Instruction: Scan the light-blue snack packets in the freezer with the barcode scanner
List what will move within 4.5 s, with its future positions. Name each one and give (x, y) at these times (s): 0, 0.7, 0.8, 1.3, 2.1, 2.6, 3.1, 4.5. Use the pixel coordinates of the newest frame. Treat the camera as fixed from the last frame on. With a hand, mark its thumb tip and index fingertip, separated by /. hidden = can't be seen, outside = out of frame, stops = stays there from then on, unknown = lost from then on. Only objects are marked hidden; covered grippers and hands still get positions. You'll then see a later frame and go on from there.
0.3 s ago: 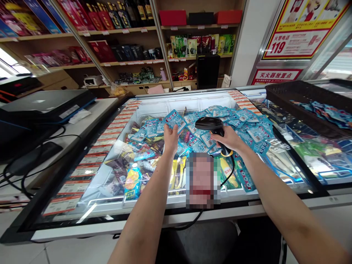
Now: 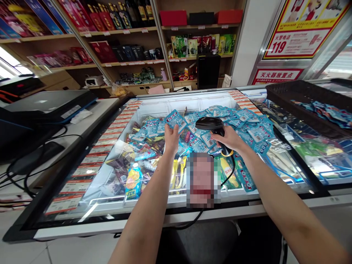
black handheld barcode scanner: (216, 130) (216, 129) (216, 129) (219, 128) (222, 126) (221, 126) (221, 125) (219, 127)
light-blue snack packet: (175, 121) (169, 123) (160, 124) hidden hidden hidden hidden hidden
light-blue snack packet: hidden hidden hidden hidden hidden (186, 125) (179, 121) (179, 122)
left hand: (179, 124)/(174, 128) (169, 125)/(166, 126) (162, 127)/(158, 126) (158, 133)/(154, 125) (206, 135)/(200, 127) (192, 128)/(187, 125) (180, 123)/(174, 124) (178, 124)/(175, 122)
right hand: (211, 137)/(213, 137) (211, 136)/(213, 135) (211, 135)/(213, 135) (213, 131)/(214, 132) (216, 128)/(217, 129) (216, 128)/(215, 129) (216, 129)/(216, 129) (213, 133)/(214, 133)

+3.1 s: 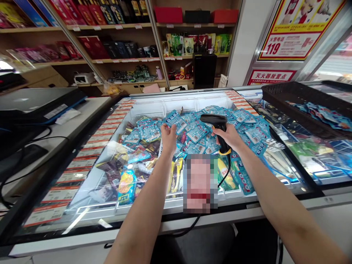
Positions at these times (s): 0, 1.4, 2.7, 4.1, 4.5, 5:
black handheld barcode scanner: (218, 127) (216, 129) (219, 128) (215, 130) (210, 127) (207, 126)
light-blue snack packet: hidden hidden (190, 131) (174, 119) (175, 119) (172, 119)
left hand: (176, 124)/(170, 125) (174, 125)/(171, 123) (194, 132)/(191, 128) (177, 125)/(171, 125) (177, 125)/(172, 125) (175, 125)/(169, 125)
right hand: (213, 130)/(213, 130) (211, 134)/(211, 135) (213, 131)/(213, 132) (210, 134)/(210, 134) (205, 129)/(205, 129) (202, 129)/(202, 129)

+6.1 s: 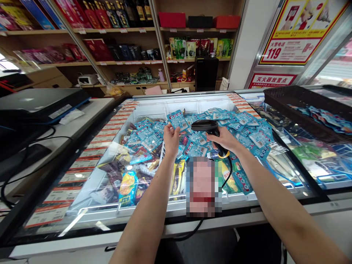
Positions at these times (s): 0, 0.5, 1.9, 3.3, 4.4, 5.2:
light-blue snack packet: hidden hidden (177, 134) (174, 127) hidden hidden
left hand: (180, 126)/(175, 126) (173, 125)/(169, 125) (185, 131)/(180, 133) (169, 127)/(167, 133) (147, 128)/(139, 123) (187, 135)/(178, 125)
right hand: (207, 138)/(208, 138) (212, 135)/(209, 135) (214, 133)/(210, 135) (211, 137)/(210, 137) (214, 133)/(211, 133) (214, 133)/(211, 133)

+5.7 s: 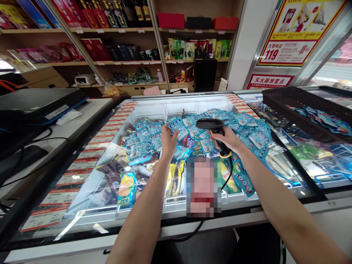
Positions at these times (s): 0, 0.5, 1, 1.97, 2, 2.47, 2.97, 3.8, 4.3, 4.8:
light-blue snack packet: hidden hidden hidden hidden hidden hidden (184, 135) (175, 122) stops
left hand: (179, 130)/(172, 124) (175, 130)/(169, 123) (175, 130)/(168, 122) (165, 130)/(156, 120) (167, 130)/(159, 120) (193, 135)/(192, 136) (193, 140)/(191, 132) (178, 126)/(175, 128) stops

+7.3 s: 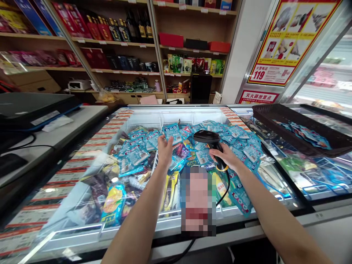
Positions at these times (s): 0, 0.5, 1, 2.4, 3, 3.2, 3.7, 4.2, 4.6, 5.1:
black handheld barcode scanner: (212, 143) (211, 144) (212, 143) (216, 133) (212, 138) (211, 141) (211, 141) (211, 141) stops
light-blue snack packet: (172, 134) (172, 134) (171, 134) (152, 138) stops
light-blue snack packet: hidden hidden hidden (190, 143) (178, 136) (177, 136) (179, 136) (179, 136) (176, 133) (172, 134)
left hand: (174, 137)/(168, 137) (173, 137)/(166, 137) (172, 136)/(166, 137) (193, 142)/(189, 140) (178, 138)/(172, 141) (178, 138)/(172, 141) (179, 139)/(174, 140) (179, 139)/(175, 139) (177, 137)/(174, 135) (171, 135)/(168, 135)
right hand: (210, 151)/(208, 149) (209, 152)/(208, 152) (210, 151)/(208, 149) (214, 138)/(211, 137) (211, 144)/(208, 144) (210, 145)/(207, 146) (211, 146)/(207, 147) (211, 146)/(208, 147) (211, 148)/(210, 150) (213, 146)/(210, 146)

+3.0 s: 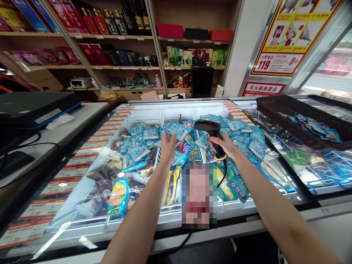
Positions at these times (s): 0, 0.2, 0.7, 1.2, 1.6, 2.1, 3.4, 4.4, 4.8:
light-blue snack packet: hidden hidden hidden hidden hidden hidden (183, 139) (173, 128) (174, 129)
left hand: (178, 133)/(171, 136) (178, 133)/(171, 136) (179, 134)/(173, 135) (178, 134)/(174, 134) (176, 132)/(173, 130) (170, 130)/(168, 130) (192, 143)/(186, 134) (173, 133)/(171, 136) (177, 133)/(173, 137)
right hand: (211, 138)/(208, 138) (210, 140)/(207, 141) (211, 141)/(207, 141) (211, 141)/(208, 142) (211, 142)/(210, 144) (213, 140)/(210, 141) (216, 135)/(212, 136) (214, 139)/(212, 142) (211, 143)/(211, 145)

